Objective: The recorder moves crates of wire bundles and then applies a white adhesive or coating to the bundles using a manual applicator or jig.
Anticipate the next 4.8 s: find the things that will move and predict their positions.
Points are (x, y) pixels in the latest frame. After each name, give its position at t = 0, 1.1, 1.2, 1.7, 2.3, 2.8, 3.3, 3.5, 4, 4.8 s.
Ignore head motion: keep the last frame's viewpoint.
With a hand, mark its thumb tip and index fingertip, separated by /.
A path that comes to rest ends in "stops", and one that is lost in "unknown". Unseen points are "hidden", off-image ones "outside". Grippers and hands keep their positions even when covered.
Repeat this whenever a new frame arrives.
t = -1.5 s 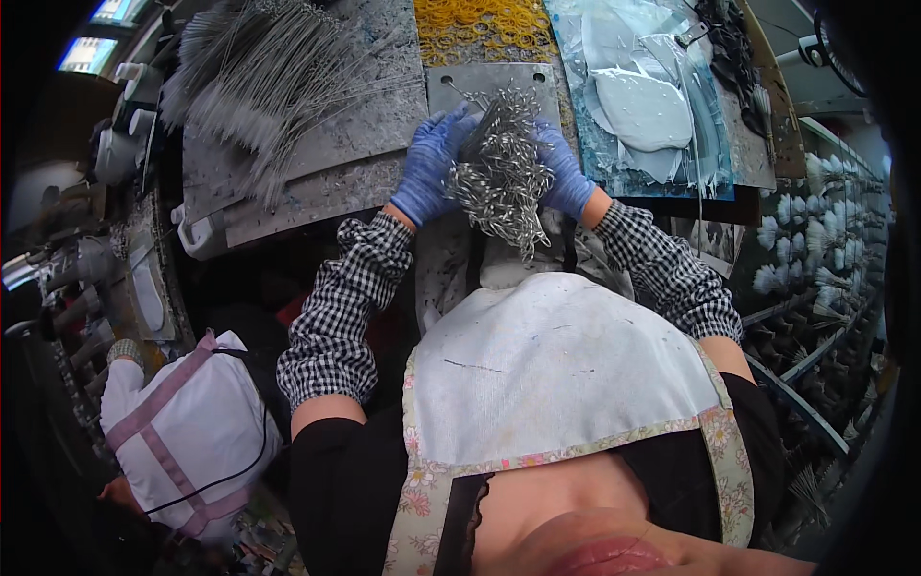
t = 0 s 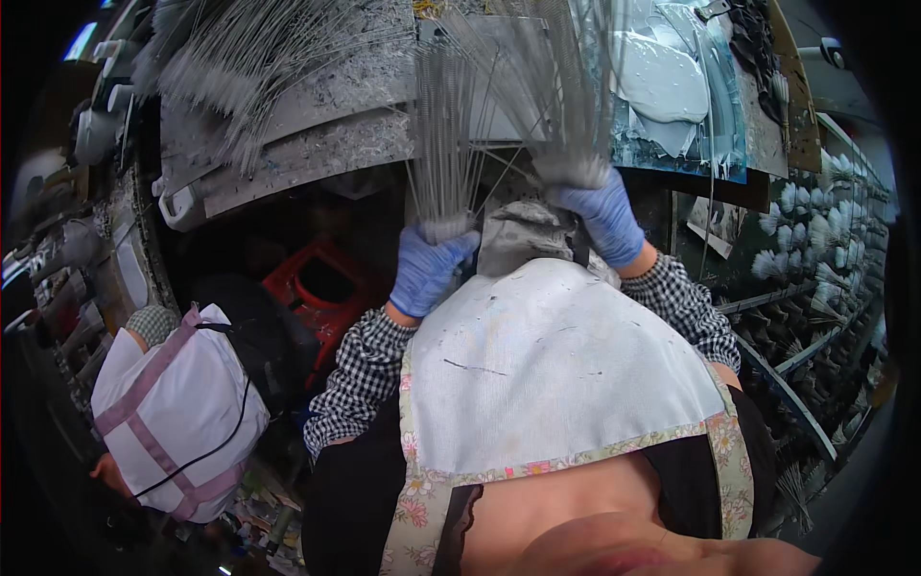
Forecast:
bundle of thin metal wire brushes: (511, 122) (511, 125) (506, 107) (475, 133) (463, 177) (502, 206) (450, 57) (507, 72) (485, 60) (478, 58)
left hand: (475, 235)/(470, 231) (539, 226)/(528, 193) (545, 224)/(525, 175) (505, 231)/(507, 194) (506, 264)/(494, 204) (538, 200)/(521, 72) outside (508, 23)/outside (488, 2)/outside (478, 1)/outside
right hand: (553, 198)/(550, 175) (517, 216)/(511, 192) (517, 202)/(511, 188) (507, 207)/(491, 185) (506, 269)/(495, 217) (524, 283)/(502, 212) (622, 273)/(622, 273) (638, 277)/(633, 273) (644, 260)/(624, 268) (632, 297)/(622, 283)

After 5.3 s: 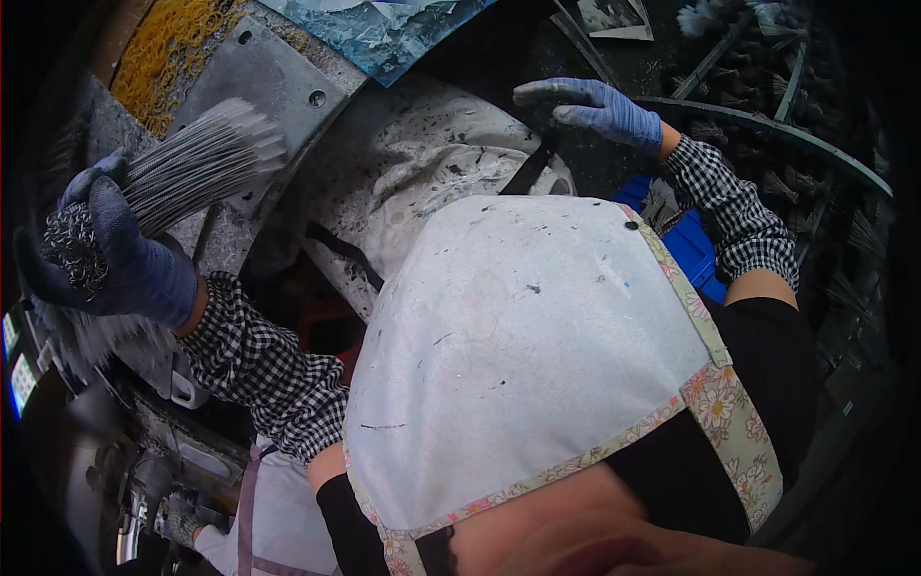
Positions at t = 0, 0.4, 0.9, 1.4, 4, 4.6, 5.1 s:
bundle of thin metal wire brushes: (158, 187) (136, 208) (172, 130) (221, 158) (315, 163) (271, 149) (309, 238)
left hand: (116, 168)/(37, 204) (124, 163)/(56, 167) (200, 81)/(129, 79) (177, 153)/(156, 140) (363, 219)/(350, 194) (439, 216)/(391, 173) (242, 271)/(220, 210)
right hand: (563, 117)/(525, 100) (455, 139)/(391, 115) unknown

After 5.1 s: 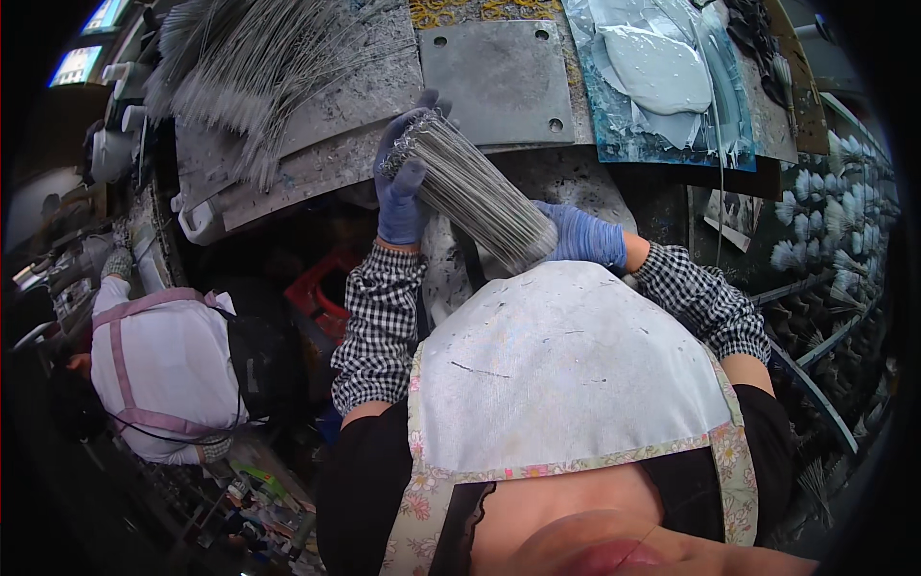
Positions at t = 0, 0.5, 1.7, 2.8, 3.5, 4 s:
bundle of thin metal wire brushes: (468, 190) (476, 148) hidden (512, 59) (519, 59) hidden
left hand: (434, 161)/(435, 110) (560, 148)/outside (572, 44)/outside outside (556, 8)/outside (625, 6)/outside
right hand: (527, 275)/(509, 220) (524, 220)/(508, 116) (344, 117)/(322, 38) (487, 131)/(455, 50) (471, 97)/(491, 42) (490, 77)/(469, 50)

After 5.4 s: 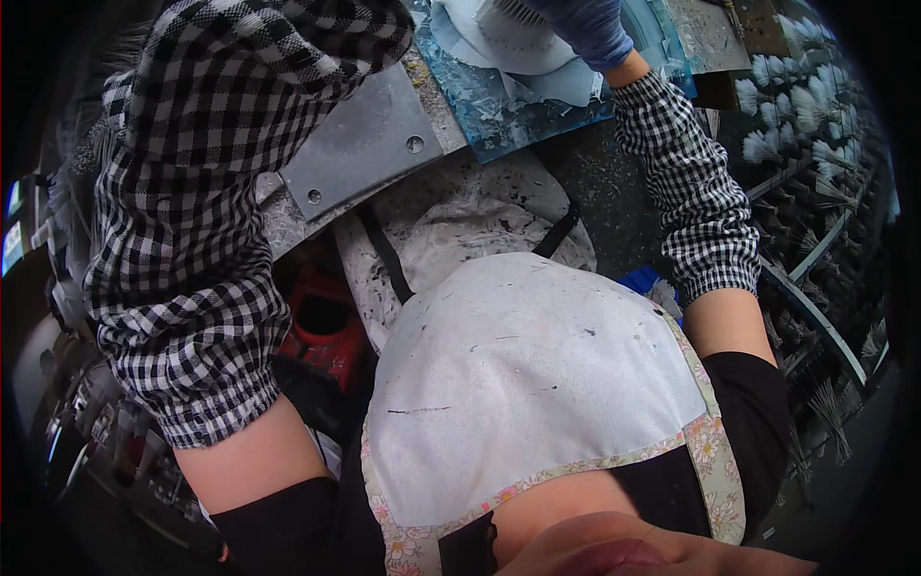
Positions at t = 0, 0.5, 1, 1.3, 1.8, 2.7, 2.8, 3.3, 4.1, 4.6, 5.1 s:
bundle of thin metal wire brushes: (518, 9) (525, 17) (520, 12) outside (501, 15) (159, 128) (145, 135) (192, 139) (295, 103) (184, 278) (266, 115)
yellow rubber band: hidden hidden hidden hidden hidden outside (177, 63) hidden outside hidden hidden
right hand: outside outside outside (509, 0)/outside (434, 78)/(402, 27) (237, 0)/outside (188, 61)/(187, 60) unknown

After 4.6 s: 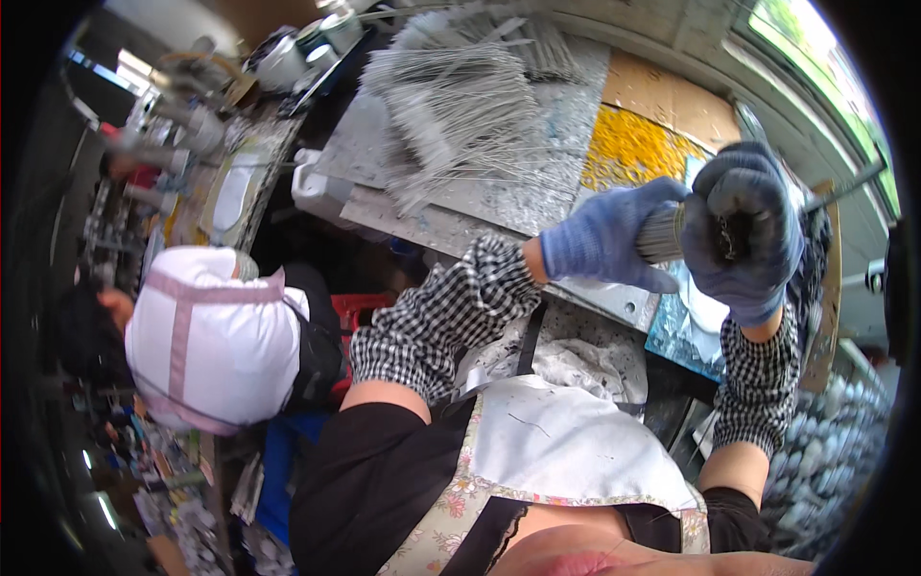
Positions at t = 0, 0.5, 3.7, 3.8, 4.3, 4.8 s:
bundle of thin metal wire brushes: (665, 235) (646, 219) hidden hidden hidden (741, 276)
left hand: (681, 276)/(691, 220) (648, 220)/(669, 223) (794, 311)/(787, 288) (793, 308)/(786, 284) (792, 305)/(786, 282) (822, 227)/(797, 213)
right hand: (708, 198)/(724, 204) (770, 282)/(785, 262) (713, 267)/(730, 253) (710, 267)/(727, 253) (736, 276)/(726, 246) (719, 269)/(734, 258)

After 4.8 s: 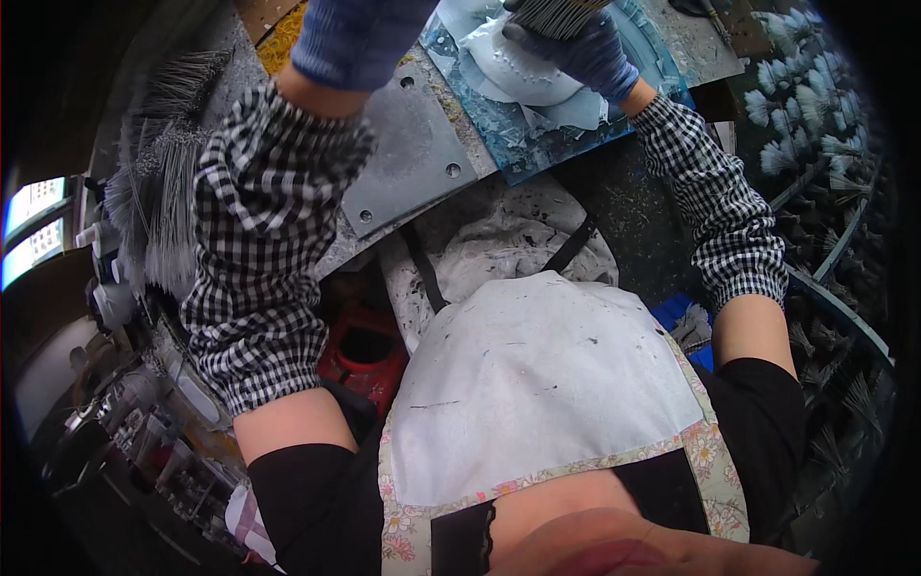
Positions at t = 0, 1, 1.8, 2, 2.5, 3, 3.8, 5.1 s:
bundle of thin metal wire brushes: (554, 14) (337, 140) (323, 258) (322, 261) (273, 217) (364, 161) (384, 153) hidden
right hand: (515, 37)/(523, 3) (451, 220)/(416, 216) (423, 265)/(398, 253) (421, 272)/(399, 261) (334, 203)/(314, 186) (372, 134)/(347, 59) (415, 125)/(411, 100) (542, 32)/(544, 21)

